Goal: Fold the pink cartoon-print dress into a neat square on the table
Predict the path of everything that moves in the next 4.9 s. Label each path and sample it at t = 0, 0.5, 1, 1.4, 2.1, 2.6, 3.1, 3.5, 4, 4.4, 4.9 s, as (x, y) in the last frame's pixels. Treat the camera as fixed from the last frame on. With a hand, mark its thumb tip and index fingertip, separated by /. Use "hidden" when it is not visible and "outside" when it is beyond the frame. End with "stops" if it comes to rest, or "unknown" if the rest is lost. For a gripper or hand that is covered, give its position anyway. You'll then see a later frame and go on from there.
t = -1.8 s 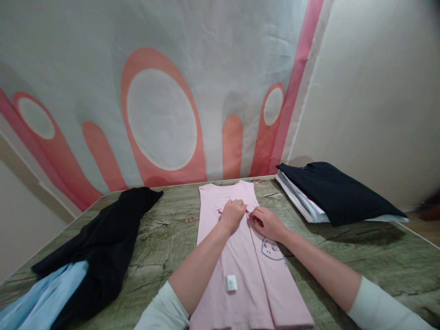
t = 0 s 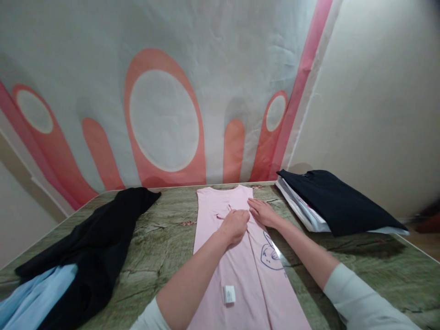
pink cartoon-print dress: (236, 251) (237, 253) (236, 250) (236, 254) (233, 257) (232, 254) (228, 230) (227, 209) stops
left hand: (245, 222)/(249, 221) (242, 217)/(246, 214) (216, 219)/(215, 209) (210, 243)/(208, 226) outside/(203, 320) (194, 326)/(214, 296) (199, 250)/(211, 247) (207, 191)/(209, 193) (206, 198)/(208, 190) (201, 198)/(201, 189) (200, 202)/(206, 194)
right hand: (252, 208)/(247, 202) (249, 197)/(249, 193) (252, 217)/(249, 206) (252, 237)/(247, 220) (306, 299)/(281, 291) (288, 284)/(274, 284) (272, 229)/(262, 223) (245, 190)/(243, 192) (249, 193)/(249, 189) (249, 195)/(250, 190) (248, 195)/(248, 186)

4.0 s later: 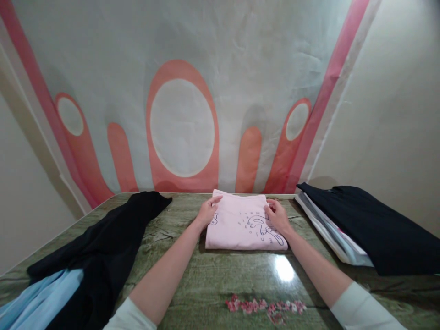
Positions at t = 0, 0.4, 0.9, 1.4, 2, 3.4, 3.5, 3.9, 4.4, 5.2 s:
pink cartoon-print dress: (242, 223) (243, 225) (243, 224) (244, 222) (243, 223) (243, 222) (243, 220) (251, 222) (247, 265) (245, 249)
left hand: (218, 208)/(221, 199) (213, 207)/(214, 197) (212, 211)/(219, 203) (249, 233)/(249, 222) (258, 251)/(259, 232) (221, 200)/(218, 188) (222, 198)/(219, 184) (219, 210)/(226, 194) (208, 281)/(219, 275) (211, 200)/(214, 198)
right hand: (266, 207)/(265, 202) (266, 208)/(267, 203) (265, 208)/(264, 199) (265, 209)/(262, 202) (268, 209)/(264, 203) (258, 202)/(259, 199) (259, 199)/(259, 198) (303, 216)/(295, 213) unknown

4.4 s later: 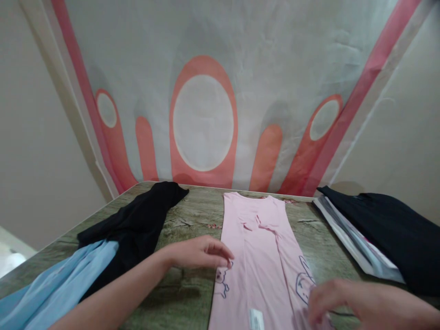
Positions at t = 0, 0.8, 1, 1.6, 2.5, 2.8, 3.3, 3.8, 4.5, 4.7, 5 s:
pink cartoon-print dress: (263, 257) (258, 244) stops
left hand: (226, 265)/(236, 262) (225, 194)/(228, 192) (228, 198)/(230, 195) (244, 205)/(251, 191) (258, 201)/(252, 201) (259, 201)/(259, 200) (256, 201)/(258, 194) (255, 203)/(258, 198) (262, 207)/(255, 193) (258, 205)/(261, 190) (254, 208)/(259, 207)

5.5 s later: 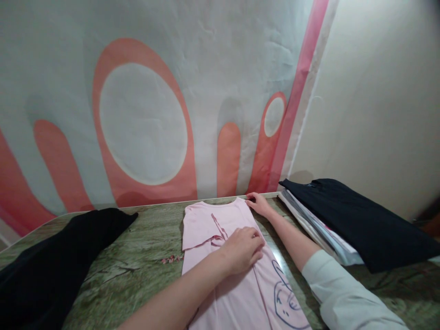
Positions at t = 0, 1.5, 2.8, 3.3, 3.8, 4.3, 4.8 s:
pink cartoon-print dress: (230, 269) (232, 275) (232, 272) (232, 273) (227, 276) stops
left hand: (264, 253)/(264, 248) (255, 272)/(257, 272) (253, 260)/(255, 252) (257, 269)/(256, 262) (255, 273)/(251, 264) (255, 282)/(253, 268) (253, 277)/(253, 275)
right hand: (247, 201)/(247, 197) (250, 200)/(249, 201) (251, 207)/(254, 203) (250, 208)/(247, 202) (252, 208)/(253, 202) (262, 224)/(263, 221) (262, 232)/(263, 227)

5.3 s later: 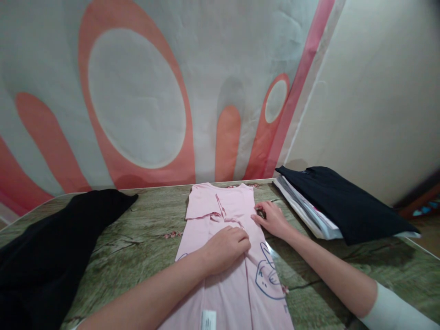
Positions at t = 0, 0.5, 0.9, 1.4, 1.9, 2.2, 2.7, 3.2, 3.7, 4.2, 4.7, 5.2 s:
pink cartoon-print dress: (223, 249) (223, 250) (222, 251) (223, 250) (221, 236) stops
left hand: (246, 251)/(246, 251) (255, 275)/(259, 272) (252, 279)/(252, 284) (251, 277)/(250, 278) (244, 247)/(248, 249) (241, 242)/(242, 240) (239, 237)/(239, 238) (240, 242)/(244, 237) (244, 247)/(243, 246) (255, 280)/(255, 275) (260, 290)/(265, 288) (246, 261)/(248, 264)
right hand: (254, 215)/(257, 208) (254, 213)/(258, 205) (255, 209)/(257, 203) (251, 216)/(251, 208) (244, 199)/(244, 192) (241, 191)/(241, 189) (247, 209)/(246, 202) (248, 206)/(244, 200) (243, 211)/(244, 200) (237, 222)/(233, 207) (239, 218)/(234, 207) (240, 217)/(234, 207)

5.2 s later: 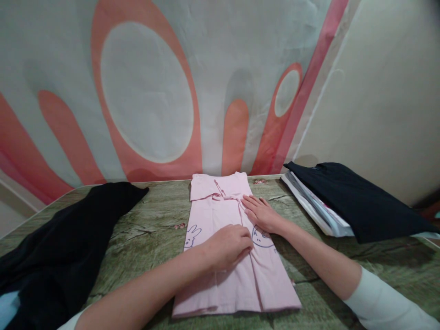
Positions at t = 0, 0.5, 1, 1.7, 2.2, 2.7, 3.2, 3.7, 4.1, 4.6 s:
pink cartoon-print dress: (225, 227) (224, 228) (225, 227) (227, 236) (229, 237) stops
left hand: (253, 252)/(254, 255) (248, 251)/(254, 249) (227, 198)/(230, 199) (250, 218)/(252, 206) stops
right hand: (247, 211)/(241, 201) (247, 211)/(242, 201) (237, 243)/(235, 217) (257, 189)/(253, 189) (250, 184)/(250, 186) (252, 185)/(251, 186) (249, 179)/(250, 182) (249, 189)/(250, 189) (242, 184)/(252, 185) (243, 180)/(251, 183)

